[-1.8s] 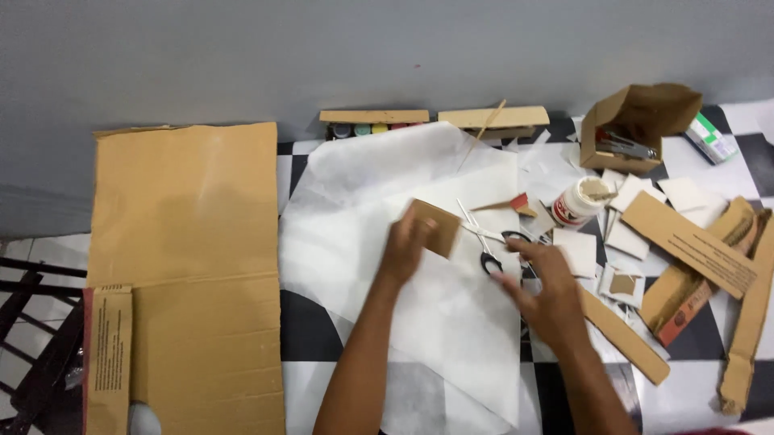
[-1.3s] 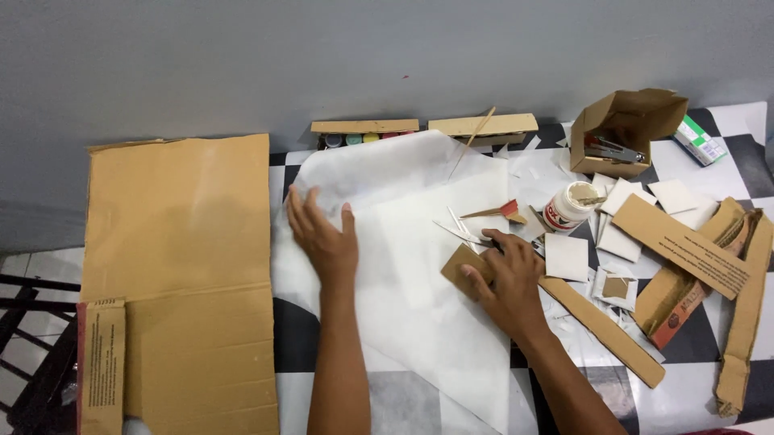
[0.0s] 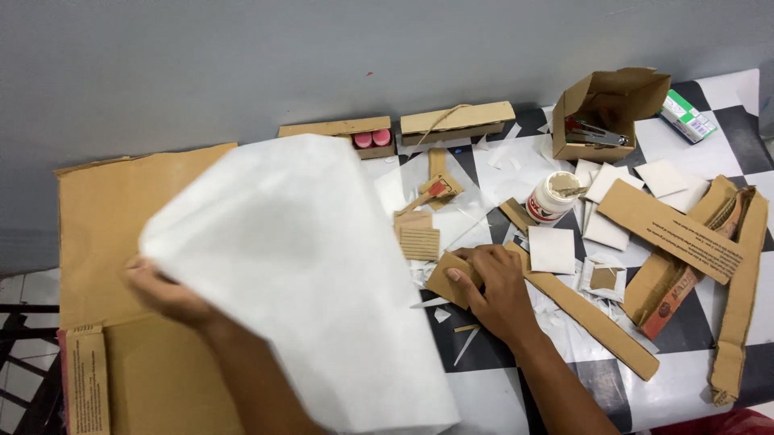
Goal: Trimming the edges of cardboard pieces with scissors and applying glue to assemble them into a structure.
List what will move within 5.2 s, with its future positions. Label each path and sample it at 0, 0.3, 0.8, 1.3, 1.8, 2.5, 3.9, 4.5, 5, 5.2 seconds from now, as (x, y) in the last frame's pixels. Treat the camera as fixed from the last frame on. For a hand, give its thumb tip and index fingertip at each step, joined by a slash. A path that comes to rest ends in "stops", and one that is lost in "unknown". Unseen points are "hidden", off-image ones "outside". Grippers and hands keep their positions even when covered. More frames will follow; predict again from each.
small brown cardboard square: (452, 279) (456, 266) (454, 225) (486, 208) (484, 224) (487, 225) (442, 257) (428, 253) (432, 277) (438, 293)
large white sheet: (308, 278) (227, 299) (289, 272) (253, 284) (236, 301) stops
smaller translucent white sheet: (429, 199) (429, 199) (413, 194) (429, 197) (430, 192) (420, 218) (364, 236) (357, 251) (383, 285) (374, 277)
red-marked cardboard scrap: (433, 191) (433, 191) (433, 191) (466, 173) (472, 176) (455, 183) (468, 204) (470, 199) (499, 189) (499, 189)
corrugated cardboard scrap: (417, 238) (417, 238) (417, 238) (439, 227) (432, 222) (432, 238) (493, 227) (511, 232) stops
short cardboard strip: (438, 162) (438, 162) (438, 162) (474, 133) (491, 141) (469, 148) (464, 153) stops
left hand: (138, 270)/(163, 264) (23, 286)/(18, 282) (424, 314)/(360, 256) (239, 320)/(261, 320) (200, 334)/(169, 324) (395, 240)/(367, 213) (359, 230)/(344, 218) (332, 237)/(306, 255) (374, 260)/(359, 253) (352, 245)/(352, 234)
right hand: (450, 271)/(457, 263) (463, 259)/(468, 247) (461, 218)/(472, 218) (497, 207)/(503, 213) (491, 212)/(499, 220) (492, 214)/(502, 224) (435, 255)/(441, 256) (430, 243)/(436, 227) (429, 260)/(434, 266) (426, 280)/(434, 283)

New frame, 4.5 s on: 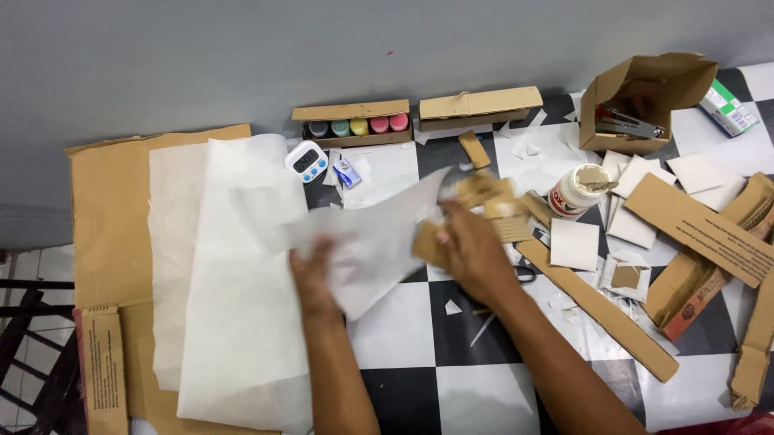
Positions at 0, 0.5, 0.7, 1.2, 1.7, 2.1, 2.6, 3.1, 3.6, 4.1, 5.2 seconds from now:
small brown cardboard square: (435, 244) (439, 270) (444, 287) (440, 329) (433, 218) (457, 212) (428, 220) (436, 204) (410, 221) (419, 222) (422, 232)
smaller translucent white sheet: (363, 242) (389, 277) (380, 268) (402, 299) (438, 316) (435, 312) (432, 316) (439, 327) stops
red-marked cardboard scrap: (481, 190) (511, 181) stops
left hand: (337, 226)/(310, 243) (380, 252)/(365, 242) (358, 235)/(358, 223) (355, 227)/(357, 210) (413, 256)/(407, 226) (414, 264)/(412, 239) (410, 260)/(405, 219) (397, 225)/(368, 183) (409, 207)/(428, 190) (387, 210)/(431, 197) (385, 212)/(448, 202)
right hand: (438, 235)/(444, 218) (437, 253)/(441, 259) (433, 273)/(440, 276) (425, 319)/(440, 318) (450, 201)/(437, 200) (484, 195)/(475, 196) (436, 222)/(445, 218) (452, 207)/(448, 208) (571, 183)/(597, 175) (596, 176)/(603, 171) (599, 175)/(605, 172)

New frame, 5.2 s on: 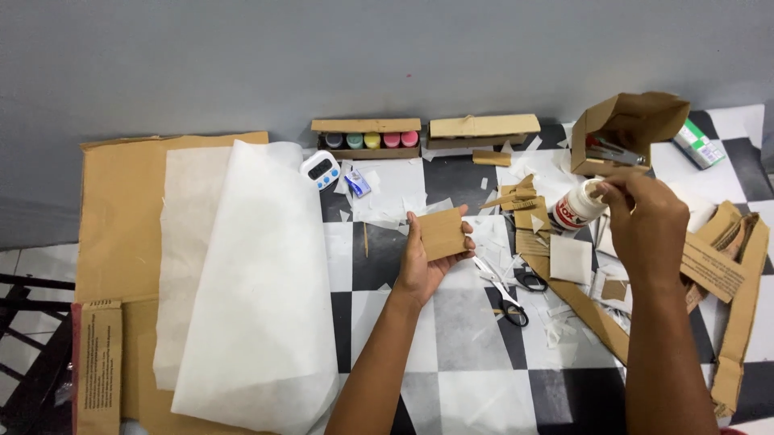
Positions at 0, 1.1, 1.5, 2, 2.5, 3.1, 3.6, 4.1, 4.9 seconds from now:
flat wooden glue spreader: (599, 192) (589, 191) (588, 189) (650, 176) (484, 218) (471, 218) (476, 217) (465, 221) (463, 220)
left hand: (408, 213)/(464, 208) (407, 212)/(463, 208) (407, 213)/(462, 208) (415, 214)/(456, 215) (416, 212)/(454, 203) (421, 213)/(458, 208) (422, 213)/(456, 204) (423, 215)/(455, 203) (420, 216)/(448, 201)
right hand: (600, 189)/(605, 187) (595, 185)/(594, 175) (594, 182)/(600, 180) (706, 170)/(703, 170) (517, 234)/(522, 227) (499, 232)/(502, 227) (501, 231)/(504, 226) (490, 235)/(493, 230) (489, 234)/(491, 229)

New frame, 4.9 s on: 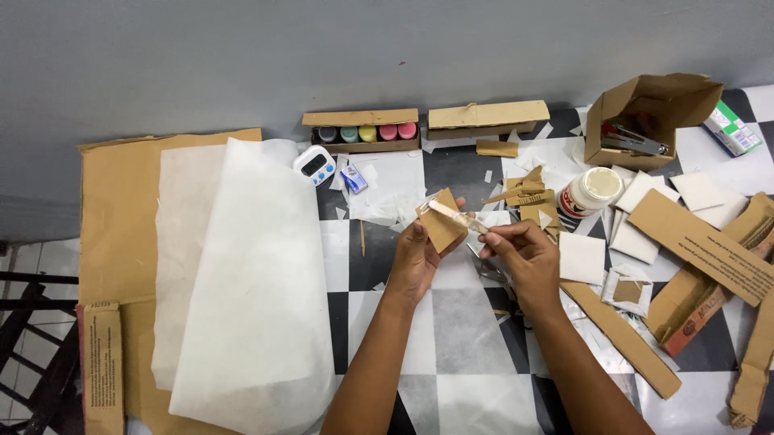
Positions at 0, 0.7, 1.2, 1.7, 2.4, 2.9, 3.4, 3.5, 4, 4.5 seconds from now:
flat wooden glue spreader: (462, 219) (464, 217) (473, 210) (475, 212) (473, 214) (474, 217) (477, 213) (478, 214) (461, 223) (454, 228)

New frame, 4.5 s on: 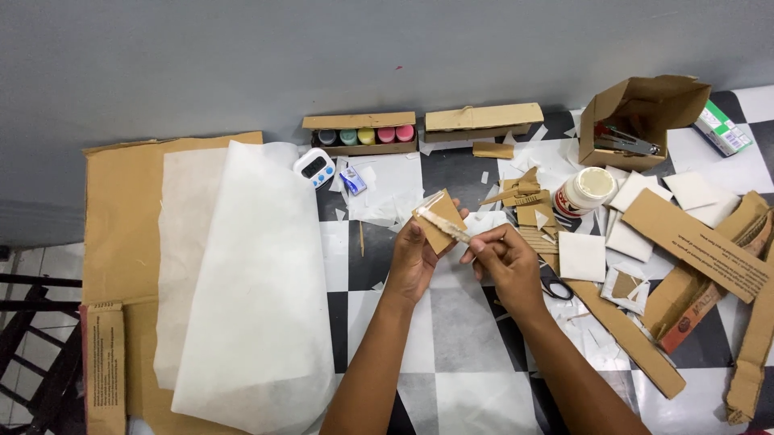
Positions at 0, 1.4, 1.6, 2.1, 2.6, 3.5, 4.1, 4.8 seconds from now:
flat wooden glue spreader: (450, 228) (467, 215) (448, 227) (469, 214) (464, 219) (450, 228) (463, 217) (454, 223)
left hand: (410, 219)/(439, 196) (408, 216)/(435, 197) (409, 218)/(438, 196) (406, 215)/(430, 197) (406, 218)/(432, 196) (403, 218)/(431, 195) (404, 218)/(424, 194) (399, 218)/(419, 192)

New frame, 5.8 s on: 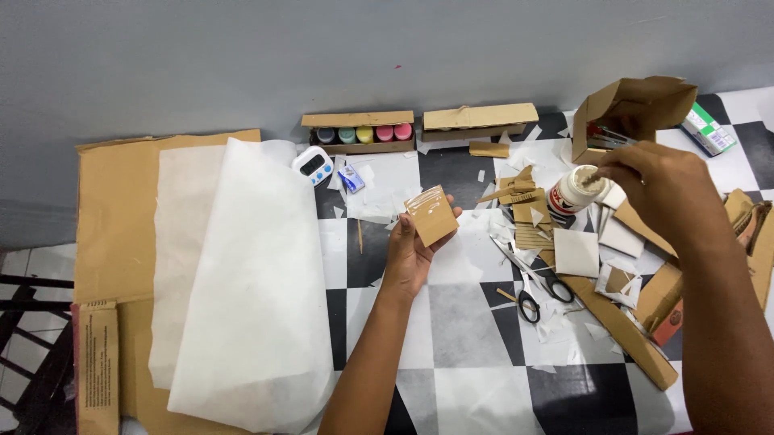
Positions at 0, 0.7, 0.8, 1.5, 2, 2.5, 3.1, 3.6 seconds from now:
flat wooden glue spreader: (593, 178) (587, 180) (589, 172) (642, 159) (484, 236) (474, 238) stops
right hand: (603, 171)/(600, 166) (596, 172)/(596, 169) (597, 167)/(599, 164) (686, 153)/(695, 149) (517, 251)/(521, 245) (500, 256)/(504, 251) (498, 261)/(501, 256) (494, 264)/(498, 256)

